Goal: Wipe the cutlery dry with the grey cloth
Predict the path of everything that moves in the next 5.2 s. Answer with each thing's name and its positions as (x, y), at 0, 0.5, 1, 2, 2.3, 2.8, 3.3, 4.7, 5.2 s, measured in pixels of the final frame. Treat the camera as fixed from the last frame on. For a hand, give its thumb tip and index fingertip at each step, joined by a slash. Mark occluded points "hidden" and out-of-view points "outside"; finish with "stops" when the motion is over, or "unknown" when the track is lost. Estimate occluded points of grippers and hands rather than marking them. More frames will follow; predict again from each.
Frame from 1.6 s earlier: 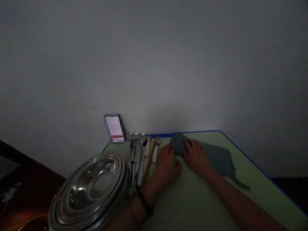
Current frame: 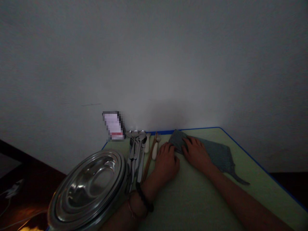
stack of steel plates: (88, 189) (88, 189) (88, 189) (88, 189) (88, 189) (88, 189) (88, 189) (93, 173) (93, 173)
left hand: (175, 157)/(177, 149) (176, 157)/(177, 149) (176, 157)/(177, 149) (176, 157)/(178, 149) (176, 157)/(177, 149) (162, 157)/(162, 156) unknown

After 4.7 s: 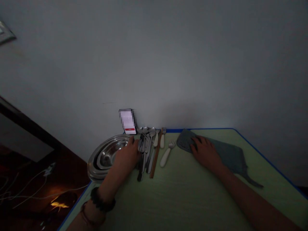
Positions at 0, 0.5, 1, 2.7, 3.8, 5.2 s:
grey cloth: (216, 152) (216, 152) (216, 152) (176, 145) (184, 134) (199, 143)
small fork with white handle: (167, 153) (167, 153) (174, 149) hidden (175, 147) (178, 143)
left hand: (138, 150)/(138, 142) (170, 151)/(165, 150) (178, 151)/(173, 152) unknown
right hand: (192, 145)/(193, 138) (192, 144)/(192, 138) (190, 144)/(194, 137) (182, 138)/(185, 137) (193, 132)/(185, 132) (207, 153)/(206, 146)

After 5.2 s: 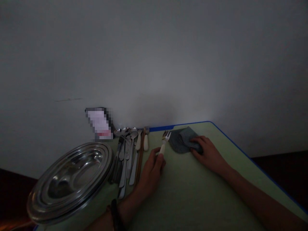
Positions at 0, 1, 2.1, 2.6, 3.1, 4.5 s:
grey cloth: (184, 141) (176, 153) (170, 145) (170, 147) (172, 145) (171, 149)
small fork with white handle: (164, 145) (155, 144) (166, 160) (164, 157) (171, 157) (167, 159)
left hand: (163, 154)/(164, 152) (159, 152)/(158, 149) (170, 161)/(174, 162) (167, 157)/(165, 153) (169, 162)/(169, 157) (168, 165)/(161, 180)
right hand: (192, 150)/(190, 142) (188, 143)/(185, 137) (173, 144)/(170, 141) (172, 146)/(169, 140) (176, 139)/(170, 141) (174, 143)/(169, 143)

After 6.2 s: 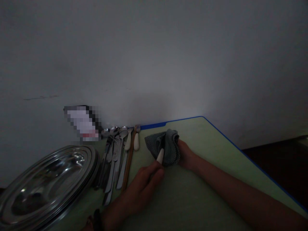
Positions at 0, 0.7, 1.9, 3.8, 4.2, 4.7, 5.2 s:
grey cloth: (165, 146) (155, 145) (166, 145) (162, 145) (159, 140) (162, 142) (160, 148)
small fork with white handle: (161, 155) (155, 159) (159, 155) (160, 158) (155, 157) (141, 134) (139, 137)
left hand: (162, 171)/(162, 182) (162, 174)/(167, 178) (165, 174)/(165, 182) (165, 175)/(168, 179) (157, 161)/(154, 154) (144, 150)/(149, 154) (142, 149)/(144, 145)
right hand: (166, 138)/(163, 140) (156, 143)/(155, 139) (169, 128)/(157, 128) (163, 132)/(158, 140) (161, 133)/(157, 138) (167, 134)/(161, 136) (166, 132)/(164, 130)

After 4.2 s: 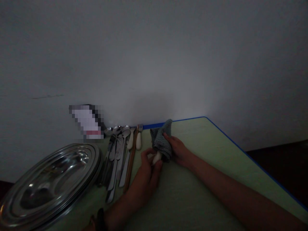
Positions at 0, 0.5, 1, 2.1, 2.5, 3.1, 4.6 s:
grey cloth: (162, 140) (165, 142) (162, 147) (174, 152) (170, 159) (170, 158) (158, 142)
small fork with white handle: (158, 156) (143, 134) (142, 136) (136, 138) (129, 137) (141, 139) (161, 158)
left hand: (160, 160)/(157, 153) (147, 149)/(152, 153) (144, 148)/(147, 144) (143, 147)/(146, 142) (138, 147)/(143, 144) (147, 150)/(152, 149) (165, 168)/(168, 169)
right hand: (163, 133)/(159, 137) (170, 134)/(164, 135) (169, 132)/(167, 130) (173, 144)/(169, 141) (172, 143)/(165, 138) (173, 152)/(176, 143) (161, 140)/(158, 135)

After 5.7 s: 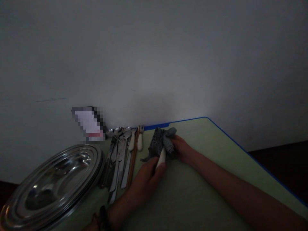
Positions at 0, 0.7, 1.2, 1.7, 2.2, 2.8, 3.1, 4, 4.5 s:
small fork with white handle: (162, 156) (167, 152) (166, 153) (165, 159) (155, 157) (153, 150) (154, 152) (158, 159) (160, 155)
left hand: (165, 164)/(166, 169) (167, 168)/(173, 178) (163, 171)/(165, 183) (169, 169)/(167, 175) (159, 160)/(161, 159) (154, 160)/(157, 151) (159, 166)/(163, 163) (164, 171)/(169, 170) (162, 172)/(168, 172)
right hand: (163, 141)/(163, 137) (168, 133)/(165, 132) (166, 135)/(165, 131) (163, 140)/(160, 135) (161, 139)/(159, 138) (170, 130)/(164, 132) (164, 135)/(159, 137) (162, 141)/(161, 137) (164, 134)/(161, 134)

